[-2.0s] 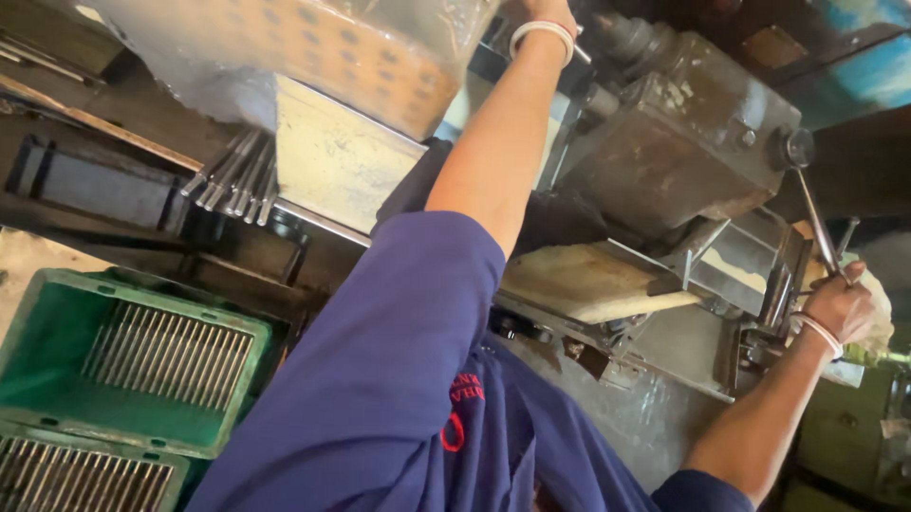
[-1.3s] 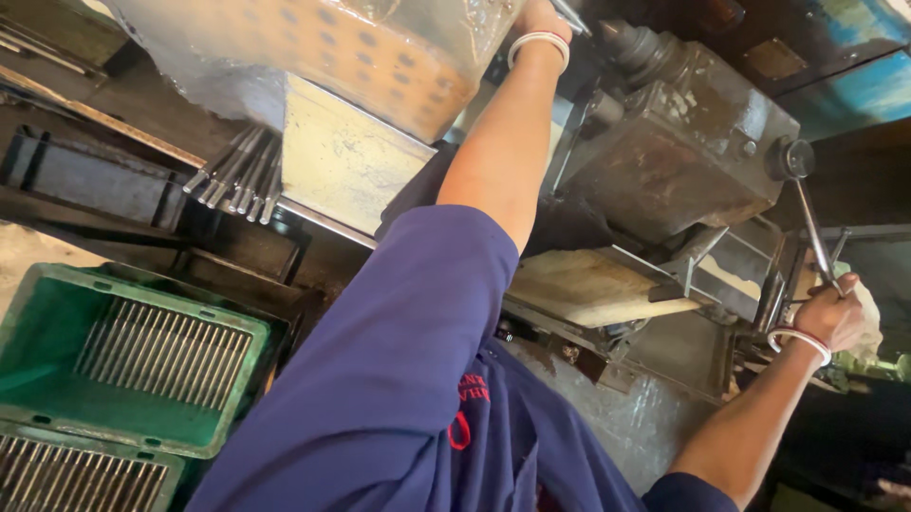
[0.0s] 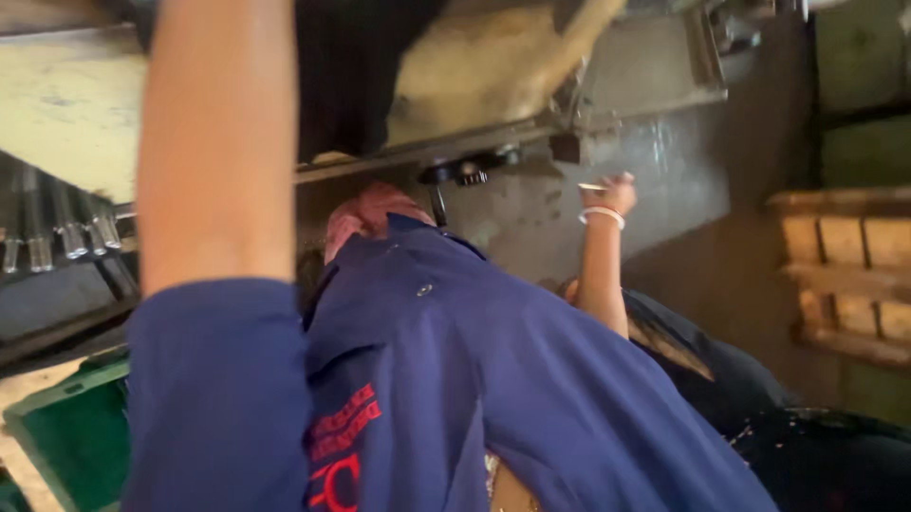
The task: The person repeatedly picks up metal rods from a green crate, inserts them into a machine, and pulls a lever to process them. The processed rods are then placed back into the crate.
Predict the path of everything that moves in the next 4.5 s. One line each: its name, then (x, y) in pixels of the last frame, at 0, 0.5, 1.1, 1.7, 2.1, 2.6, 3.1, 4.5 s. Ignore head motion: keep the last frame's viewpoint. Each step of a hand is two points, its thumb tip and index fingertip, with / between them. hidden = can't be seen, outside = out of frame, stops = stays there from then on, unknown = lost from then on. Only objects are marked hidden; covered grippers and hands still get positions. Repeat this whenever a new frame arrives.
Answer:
steel rod: hidden hidden (192, 343) (134, 342) (137, 332) (144, 390) (212, 430) hidden
small metal clamp: hidden hidden (103, 300) (101, 369) (108, 346) (104, 415) outside (204, 476)
right hand: (633, 163)/(617, 167) (610, 141)/(605, 149) (268, 241)/(285, 254) (146, 307)/(168, 322) (154, 304)/(172, 322) (159, 386)/(174, 378) (224, 411)/(211, 412) (220, 432)/(219, 424)

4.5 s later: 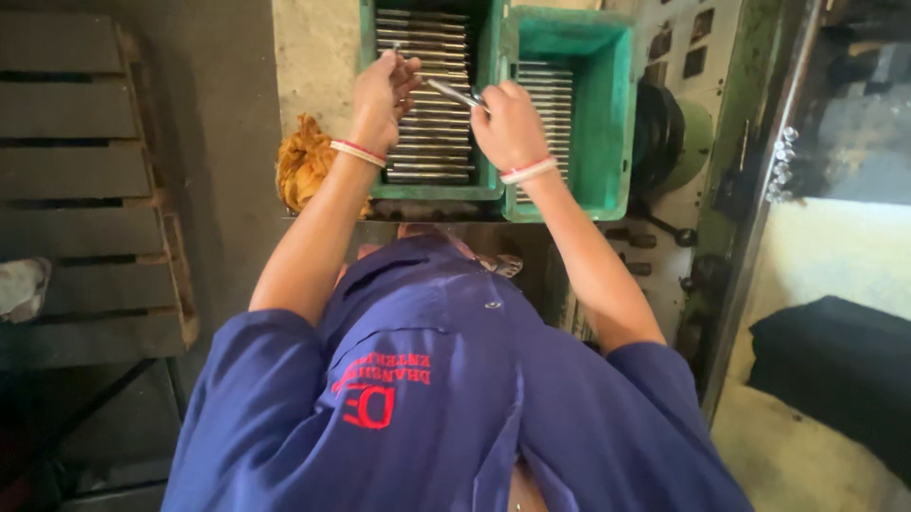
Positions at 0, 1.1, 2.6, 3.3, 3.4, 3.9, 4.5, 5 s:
steel rod: (455, 94) (623, 179) (544, 91) (540, 104) (515, 93) (517, 100) (607, 102) outside
small metal clamp: (397, 57) (686, 146) (558, 36) (552, 51) (522, 41) (524, 50) (638, 55) hidden
left hand: (393, 53)/(406, 62) (726, 158)/(684, 168) (578, 11)/(572, 26) (565, 27)/(569, 37) (536, 13)/(540, 25) (535, 25)/(538, 36) (673, 25)/(668, 30) outside
right hand: (476, 107)/(485, 107) (701, 226)/(710, 222) (651, 352)/(627, 371) (625, 335)/(604, 353) (617, 333)/(596, 351) (598, 319)/(585, 335) (597, 354)/(598, 357) outside

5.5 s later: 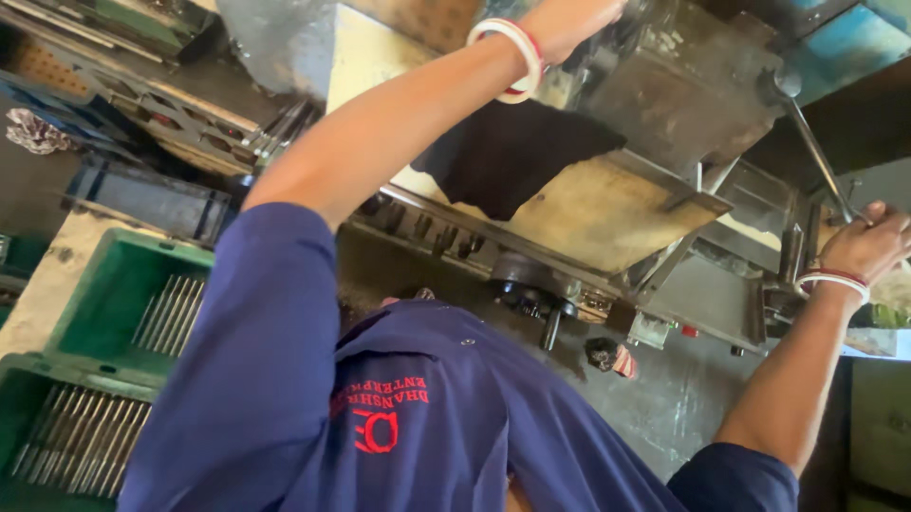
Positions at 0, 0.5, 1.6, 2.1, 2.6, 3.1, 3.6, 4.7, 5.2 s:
machine lever handle: (818, 156) (828, 140) (837, 130) (838, 127) (843, 131) (835, 129) (835, 133) (822, 154) (822, 154)
steel rod: hidden hidden outside outside outside (585, 10) hidden hidden (574, 14)
steel rod: hidden hidden (571, 39) (558, 41) (569, 39) outside outside hidden hidden
left hand: outside/(606, 21) (570, 63)/(566, 70) outside outside outside outside outside unknown
right hand: (875, 213)/(875, 218) (874, 190)/(846, 211) (882, 192)/(860, 208) (890, 193)/(852, 224) (893, 190)/(856, 221) (899, 175)/(874, 208) (893, 175)/(867, 206) (781, 310)/(794, 316) (604, 308)/(604, 315)

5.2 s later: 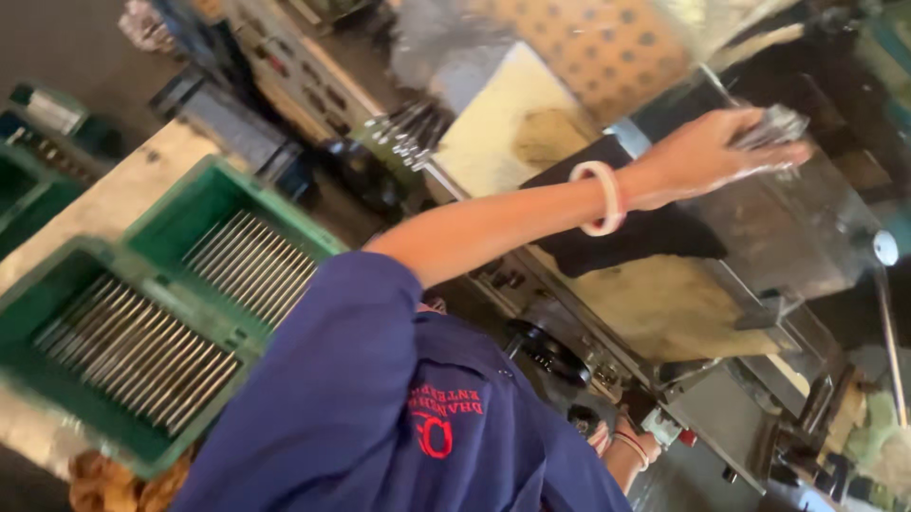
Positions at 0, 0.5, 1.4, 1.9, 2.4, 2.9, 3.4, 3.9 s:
steel rod: (769, 135) (374, 166) (229, 250) (191, 337) (236, 282) (271, 256) hidden hidden
steel rod: hidden hidden hidden hidden hidden hidden (205, 325) (215, 300)
small metal clamp: (780, 124) (370, 165) (193, 254) (136, 284) (94, 308) (109, 392) (142, 377) (210, 295)
left hand: (796, 155)/(771, 157) (392, 181)/(380, 154) (206, 229)/(201, 243) (183, 242)/(189, 271) (71, 309)/(106, 313) (103, 389)/(112, 392) (131, 376)/(145, 377) (199, 284)/(212, 283)
right hand: (636, 397)/(632, 403) (506, 390)/(509, 395) (263, 246)/(263, 259) (237, 272)/(247, 274) (262, 280)/(258, 273) (278, 250)/(267, 251) (221, 324)/(218, 320) (240, 294)/(245, 287)

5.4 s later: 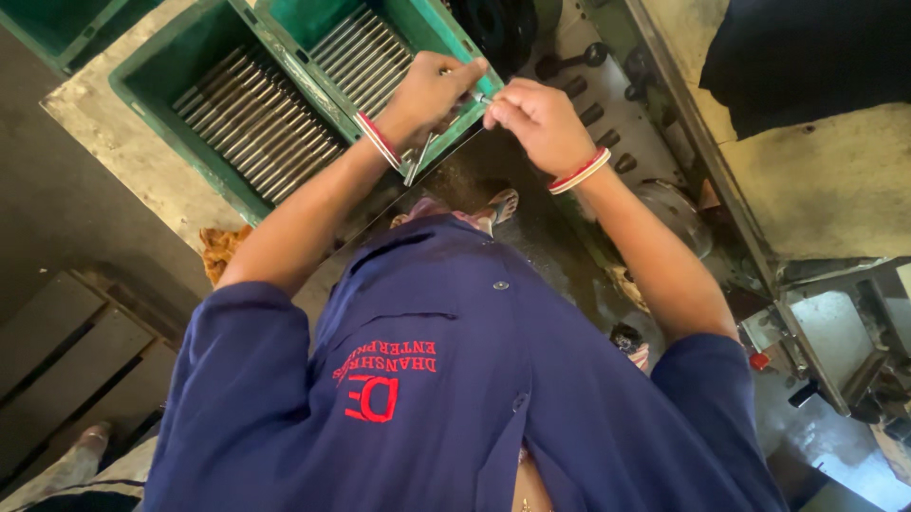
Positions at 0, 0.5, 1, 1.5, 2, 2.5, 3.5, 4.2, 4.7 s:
steel rod: (423, 154) (372, 131) (330, 113) (360, 126) (344, 138) (376, 116) hidden hidden hidden
small metal clamp: (446, 73) (486, 44) (296, 68) (335, 88) (313, 102) (353, 74) hidden hidden hidden
left hand: (486, 64)/(472, 99) (503, 22)/(496, 42) (285, 46)/(297, 51) (327, 62)/(337, 65) (310, 78)/(315, 89) (350, 47)/(355, 49) outside (831, 78)/(826, 77) (853, 39)/(833, 31)
right hand: (492, 115)/(496, 122) (527, 96)/(540, 131) (598, 259)/(594, 288) (550, 250)/(558, 267) (543, 256)/(550, 263) (561, 267)/(568, 278) outside outside outside

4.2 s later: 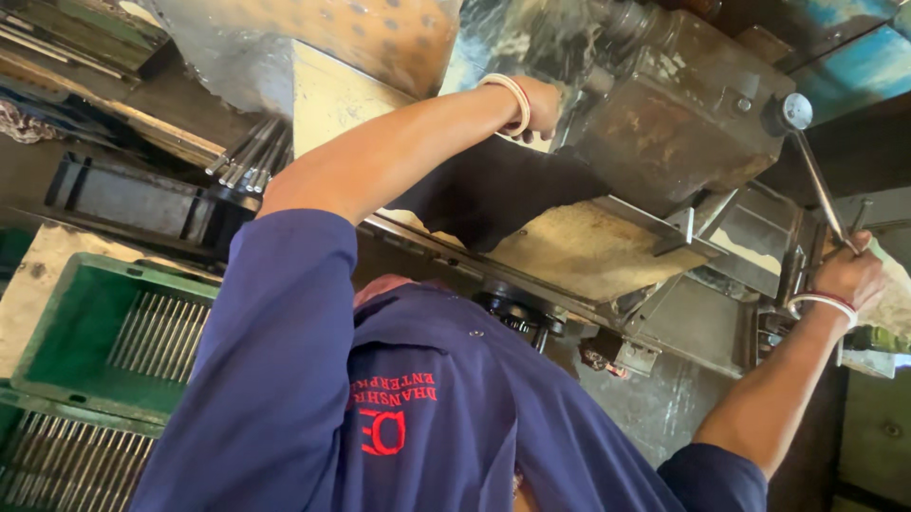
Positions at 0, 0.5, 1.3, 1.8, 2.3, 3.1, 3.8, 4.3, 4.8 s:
steel rod: hidden hidden (579, 7) outside outside hidden hidden hidden (617, 47)
steel rod: hidden hidden (568, 64) (552, 68) (572, 60) (581, 37) (589, 15) hidden hidden
left hand: (542, 134)/(543, 132) (541, 104)/(529, 104) outside outside outside outside (566, 11)/(554, 17) unknown
right hand: (866, 233)/(840, 249) (865, 232)/(843, 242) (872, 239)/(850, 254) (874, 241)/(841, 266) (882, 238)/(849, 261) (883, 222)/(856, 247) (872, 240)/(850, 270) (805, 362)/(829, 375) (600, 344)/(624, 358)

